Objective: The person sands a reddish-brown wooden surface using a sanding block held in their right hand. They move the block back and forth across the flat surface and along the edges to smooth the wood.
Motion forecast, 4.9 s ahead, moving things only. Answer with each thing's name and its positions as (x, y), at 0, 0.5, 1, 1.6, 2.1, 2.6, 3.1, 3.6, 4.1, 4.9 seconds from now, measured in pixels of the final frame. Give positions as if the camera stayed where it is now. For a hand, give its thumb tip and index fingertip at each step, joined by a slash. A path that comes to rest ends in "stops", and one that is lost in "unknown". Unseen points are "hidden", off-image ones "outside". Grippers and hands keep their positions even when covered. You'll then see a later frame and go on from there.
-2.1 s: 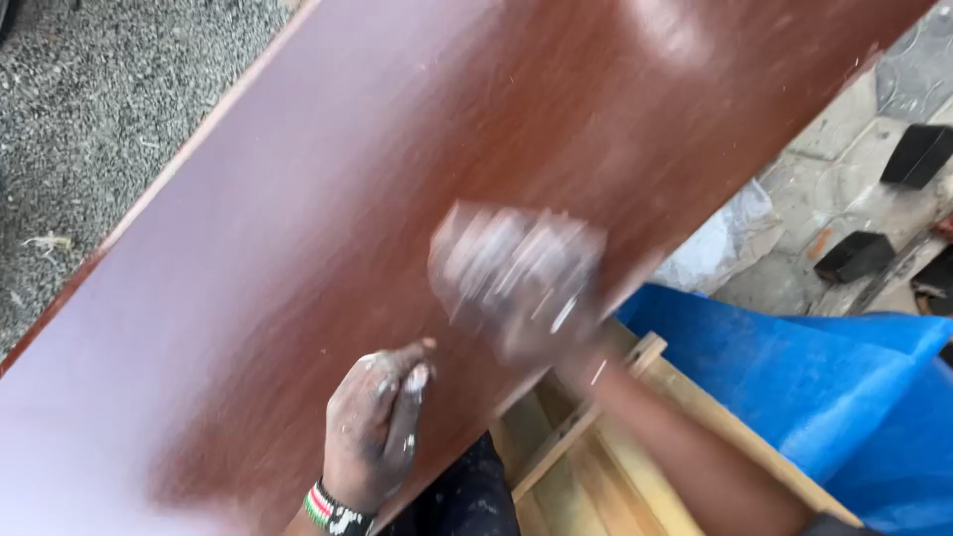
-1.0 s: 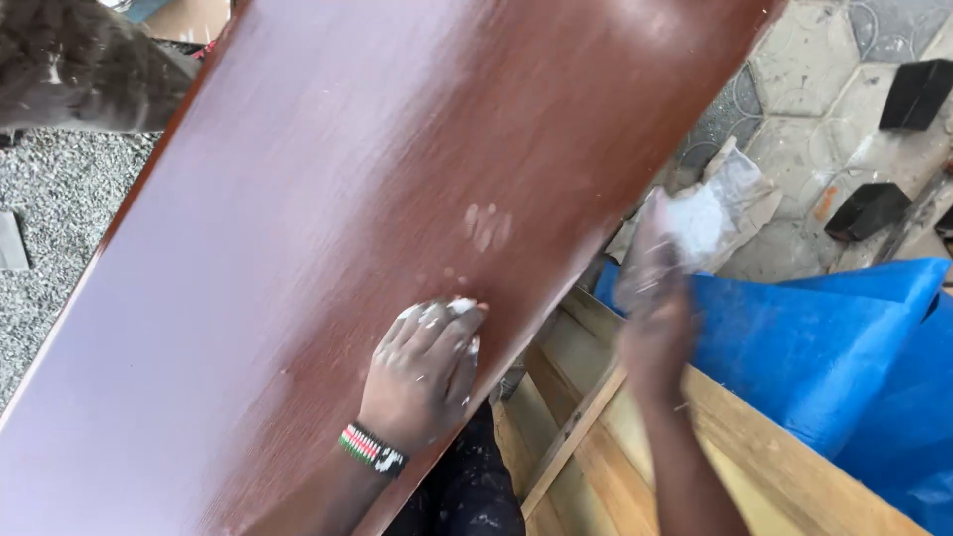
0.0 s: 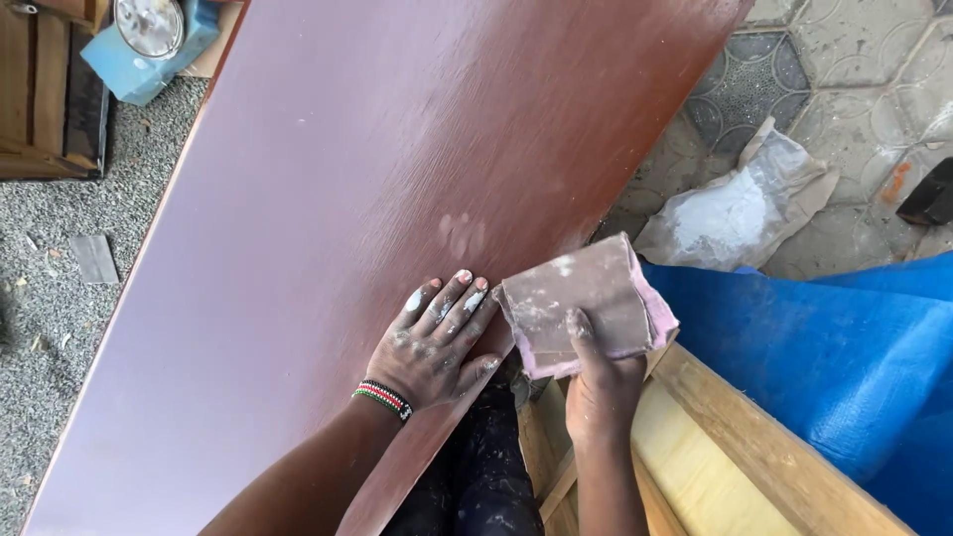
folded sandpaper sheet: (584, 307) (626, 312) (595, 284) (534, 367) (539, 367) (530, 372) (565, 311) (587, 292) (546, 327) (613, 252)
left hand: (500, 359)/(497, 294) (500, 352)/(498, 293) (502, 355)/(500, 295) (500, 355)/(498, 295) (500, 357)/(500, 297) (500, 354)/(498, 294) (490, 339)/(501, 293) (487, 337)/(500, 292) stops
right hand: (577, 314)/(608, 286) (614, 294)/(623, 295) (566, 269)/(586, 267) (522, 339)/(536, 332) (529, 335)/(537, 338) (513, 343)/(520, 341) (543, 304)/(553, 306) (560, 266)/(573, 265) (539, 299)/(556, 293) (566, 241)/(602, 235)

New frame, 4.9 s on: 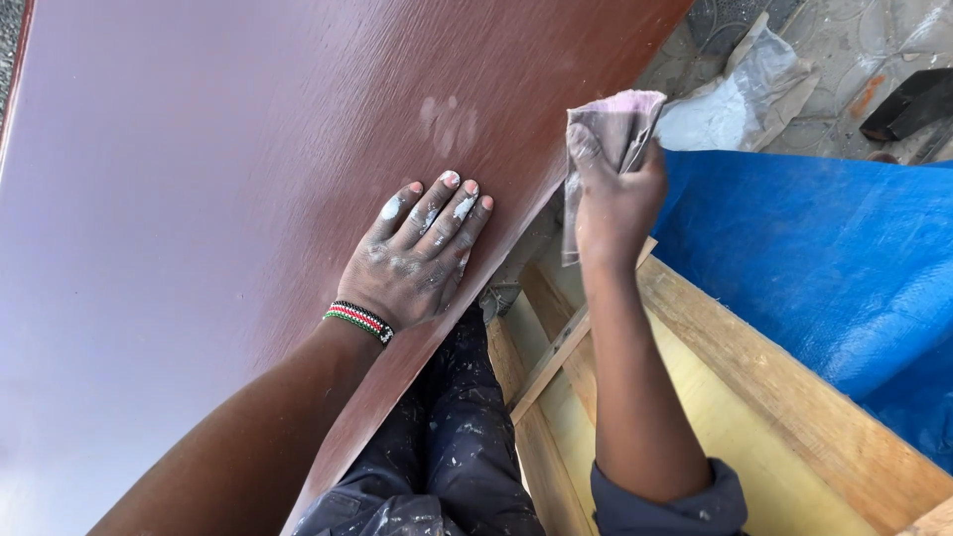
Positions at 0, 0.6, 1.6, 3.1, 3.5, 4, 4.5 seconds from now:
folded sandpaper sheet: (610, 156) (542, 265) (543, 213) (451, 331) (601, 9) (536, 132) (631, 94)
left hand: (468, 248)/(487, 203) (479, 262)/(484, 201) (488, 278)/(484, 200) (366, 279)/(383, 274) (372, 277)/(368, 305) (352, 201)/(358, 305) (352, 188)/(349, 281)
right hand: (559, 143)/(598, 136) (501, 242)/(526, 232) (524, 221)/(552, 204) (467, 359)/(462, 326) (578, 78)/(590, 8) (490, 209)/(514, 159) (572, 195)/(583, 172)

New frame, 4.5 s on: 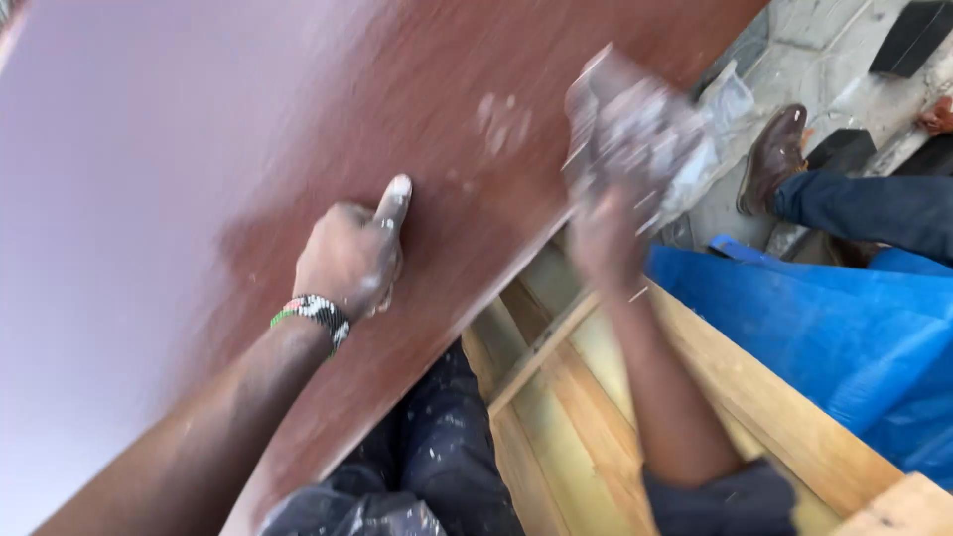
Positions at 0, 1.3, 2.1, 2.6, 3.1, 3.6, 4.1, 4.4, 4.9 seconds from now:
folded sandpaper sheet: (633, 131) (608, 189) (471, 212) (476, 191) (532, 172) (653, 123) (615, 156) (488, 342) (567, 290)
left hand: (400, 189)/(387, 284) (398, 202)/(387, 287) (380, 194)/(385, 286) (302, 220)/(344, 306) (313, 255)/(354, 338) (394, 274)/(415, 349) (399, 272)/(410, 338) (426, 306)/(427, 352) (493, 284)/(469, 286)
right hand: (570, 217)/(581, 196) (578, 256)/(590, 233) (439, 233)/(456, 192) (406, 210)/(426, 167) (468, 213)/(493, 181) (600, 97)/(619, 77) (565, 185)/(595, 133) (462, 354)/(469, 308) (565, 280)/(564, 272)

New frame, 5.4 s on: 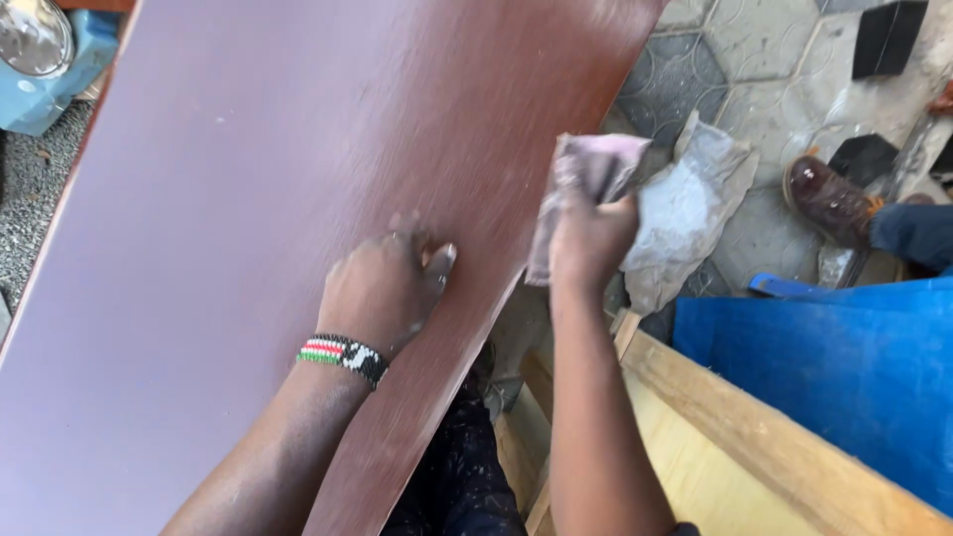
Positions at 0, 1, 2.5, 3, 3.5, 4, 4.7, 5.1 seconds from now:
folded sandpaper sheet: (585, 194) (386, 142) outside outside outside outside outside outside
left hand: (446, 253)/(430, 262) (199, 210)/(226, 229) (198, 52)/(159, 58) (200, 51)/(154, 52) (198, 44)/(161, 55) (195, 40)/(153, 48) (180, 42)/(140, 40) outside
right hand: (566, 174)/(594, 173) (326, 149)/(342, 145) outside outside outside outside outside outside

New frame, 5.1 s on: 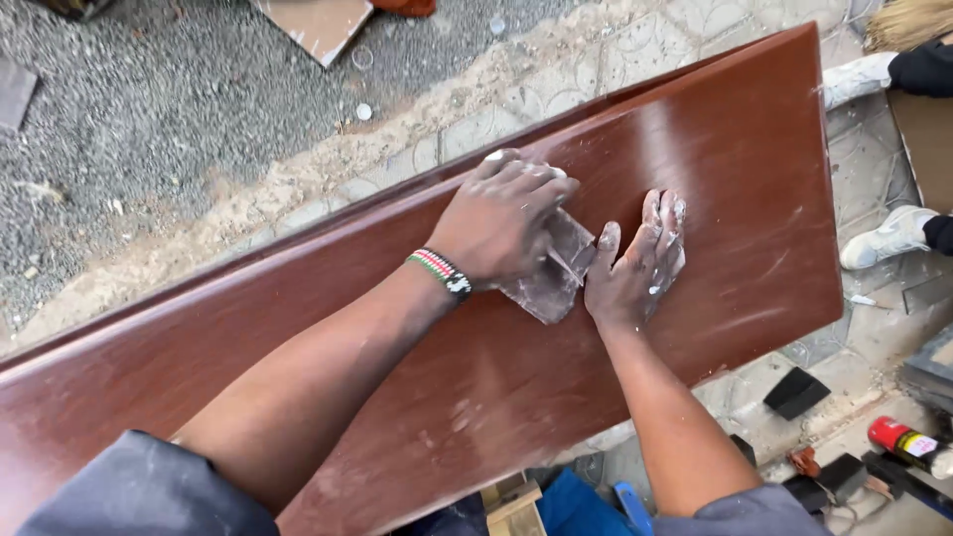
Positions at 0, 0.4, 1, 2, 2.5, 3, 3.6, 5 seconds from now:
folded sandpaper sheet: (539, 261) (535, 268) (479, 208) (501, 192) (482, 201) (504, 211) (494, 225) (430, 229)
left hand: (549, 221)/(563, 196) (540, 219)/(541, 209) (493, 246)/(501, 210) (533, 204)/(525, 156) (523, 226)/(511, 166) (536, 240)/(537, 179) (524, 242)/(525, 189) (465, 254)/(495, 183)

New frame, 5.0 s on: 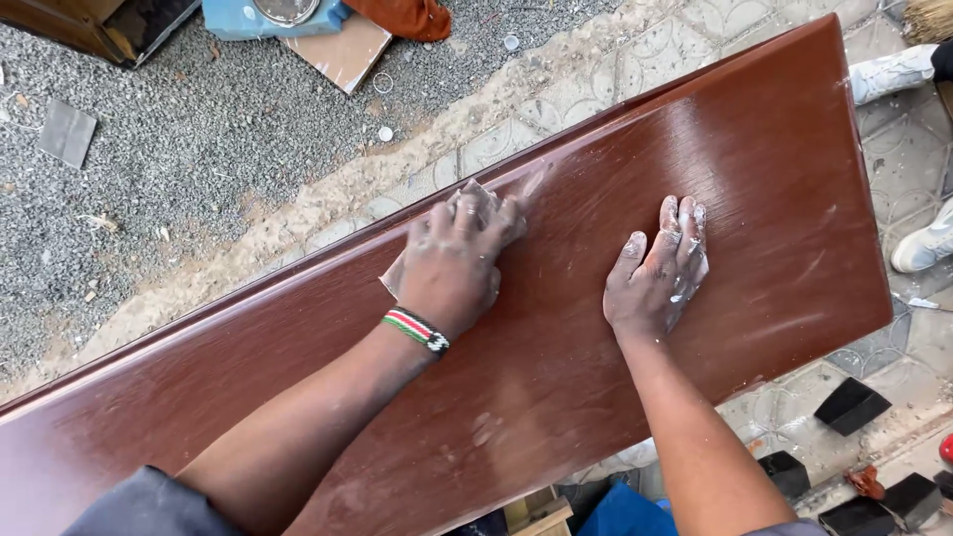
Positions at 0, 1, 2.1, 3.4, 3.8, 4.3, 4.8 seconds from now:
folded sandpaper sheet: (447, 246) (516, 224) (530, 226) (531, 213) (538, 197) (523, 212) (544, 211)
left hand: (481, 268)/(508, 198) (542, 257)/(550, 203) (535, 259)/(549, 206) (524, 251)/(541, 214) (545, 237)/(553, 181) (543, 260)/(558, 190) (568, 255)/(558, 181)

